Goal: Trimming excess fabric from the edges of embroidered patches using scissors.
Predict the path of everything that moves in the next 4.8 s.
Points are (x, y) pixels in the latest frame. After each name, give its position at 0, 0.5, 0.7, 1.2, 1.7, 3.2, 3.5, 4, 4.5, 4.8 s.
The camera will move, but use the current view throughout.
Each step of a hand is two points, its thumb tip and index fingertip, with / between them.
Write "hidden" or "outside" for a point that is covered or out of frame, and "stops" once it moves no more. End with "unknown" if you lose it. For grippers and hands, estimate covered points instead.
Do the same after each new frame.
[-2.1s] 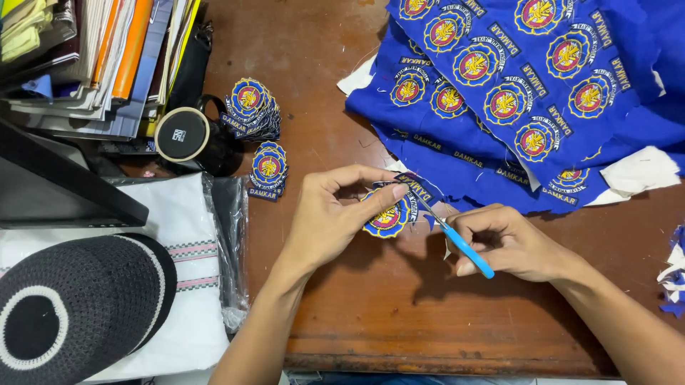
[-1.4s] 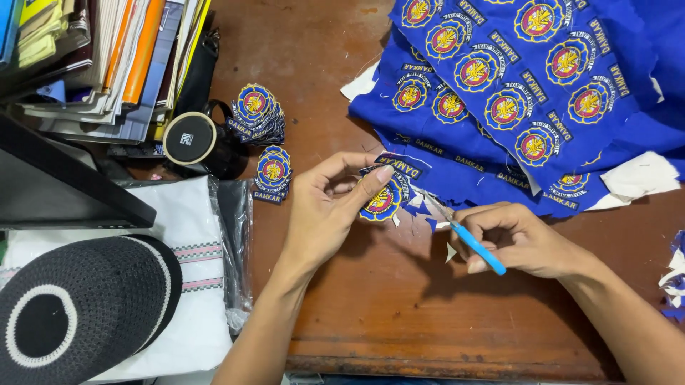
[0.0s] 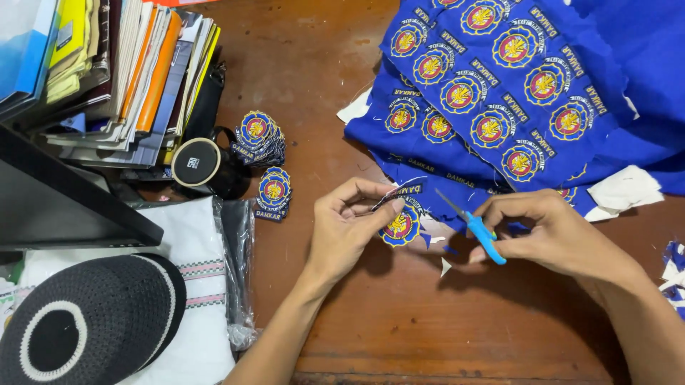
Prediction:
blue-handled scissors: (474, 225) (458, 232) (459, 232) (459, 235) (467, 209) (446, 230) (444, 234) stops
embroidered DAMKAR patch: (400, 217) (397, 218) (399, 218) (400, 218) (395, 210) (425, 230) (422, 233) stops
left hand: (400, 206)/(394, 195) (401, 208)/(398, 194) (404, 209)/(401, 194) (403, 210)/(400, 194) (394, 203)/(385, 191) (423, 210)/(416, 198) stops
right hand: (473, 264)/(495, 251) (459, 268)/(481, 260) (458, 270)/(486, 261) (459, 272)/(494, 260) (461, 245)/(486, 245) (430, 266)/(442, 253) (432, 271)/(441, 257) (433, 271)/(443, 263) stops

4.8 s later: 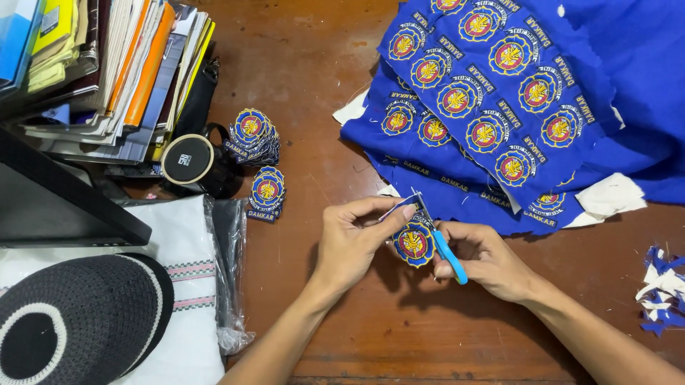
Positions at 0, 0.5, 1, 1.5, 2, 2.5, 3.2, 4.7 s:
embroidered DAMKAR patch: (413, 236) (412, 235) (415, 237) (414, 237) (415, 239) (413, 239) (400, 240) (380, 215)
left hand: (414, 212)/(409, 201) (413, 210)/(408, 201) (418, 213)/(413, 203) (415, 210)/(410, 202) (418, 213)/(413, 204) (415, 213)/(411, 203) (411, 216)/(407, 203) (406, 210)/(393, 180)

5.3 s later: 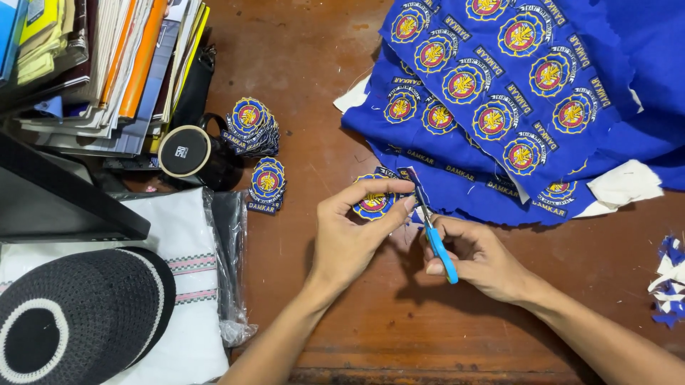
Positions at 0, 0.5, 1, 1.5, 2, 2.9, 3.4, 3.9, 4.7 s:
right hand: (424, 270)/(437, 261) (428, 268)/(431, 265) (431, 267)/(422, 266) (428, 270)/(430, 265) stops

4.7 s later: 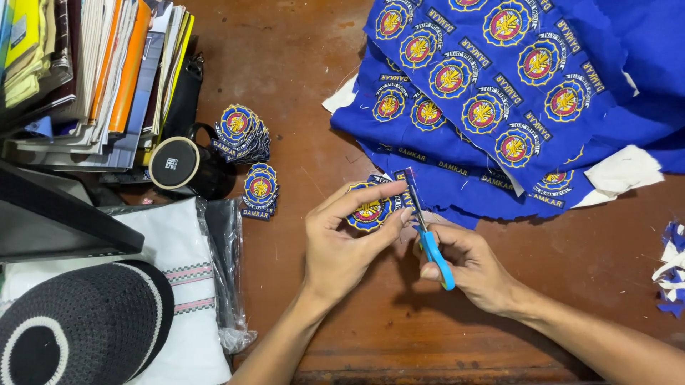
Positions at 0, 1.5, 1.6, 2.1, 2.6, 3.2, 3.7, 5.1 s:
embroidered DAMKAR patch: (378, 204) (376, 207) (376, 207) (380, 209) (379, 208) (382, 210) (379, 211) (379, 218)

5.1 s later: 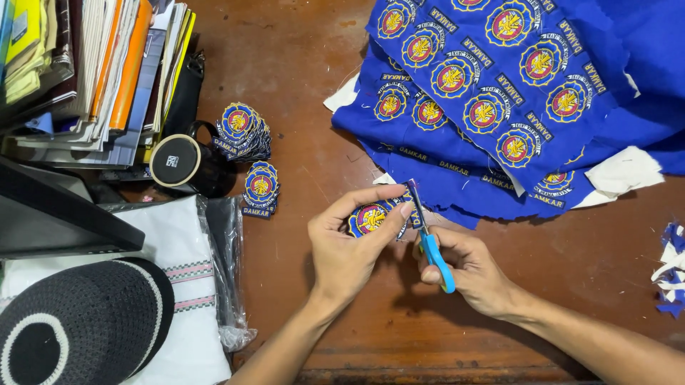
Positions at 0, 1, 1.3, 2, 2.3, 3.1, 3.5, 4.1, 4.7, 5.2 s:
embroidered DAMKAR patch: (381, 217) (377, 218) (381, 220) (381, 222) (381, 222) (382, 222) (384, 224) (382, 228) (383, 233) (385, 236)
left hand: (406, 208)/(400, 192) (402, 207)/(383, 181) (406, 210)/(387, 185) (407, 213)/(390, 188) (405, 212)/(388, 189) (406, 213)/(391, 190) (410, 216)/(395, 192) stops

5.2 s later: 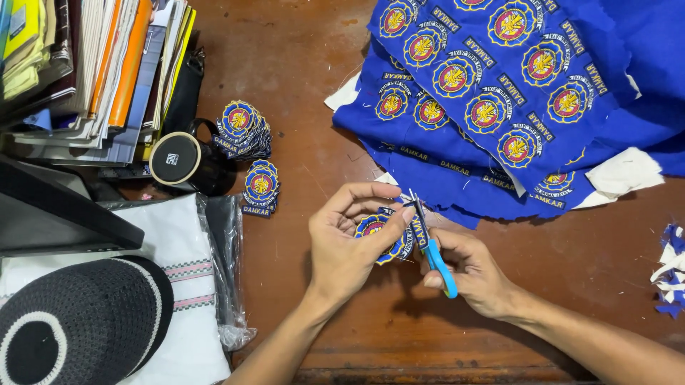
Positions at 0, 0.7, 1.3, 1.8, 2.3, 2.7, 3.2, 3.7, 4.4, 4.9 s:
blue-handled scissors: (430, 244) (431, 245) (430, 244) (430, 244) (431, 243) (432, 242) (433, 241) (444, 207) (444, 195) (450, 195)
embroidered DAMKAR patch: (386, 235) (386, 236) (384, 234) (386, 235) (388, 235) (390, 237) (390, 238) (386, 223) (408, 223) (412, 224)
left hand: (410, 215)/(396, 194) (410, 216)/(398, 195) (406, 210)/(396, 197) (408, 212)/(395, 199) (410, 213)/(397, 200) (412, 214)/(399, 202) (414, 217)/(401, 202) (402, 199)/(392, 188) (418, 208)/(410, 192) (396, 189)/(408, 180)
right hand: (424, 278)/(438, 274) (425, 278)/(440, 275) (426, 277)/(439, 275) (426, 279)/(419, 269) (422, 275)/(432, 276) (424, 275)/(434, 273) (425, 273)/(435, 272) (422, 239)/(440, 246) (439, 223)/(456, 219) (449, 226)/(460, 221)

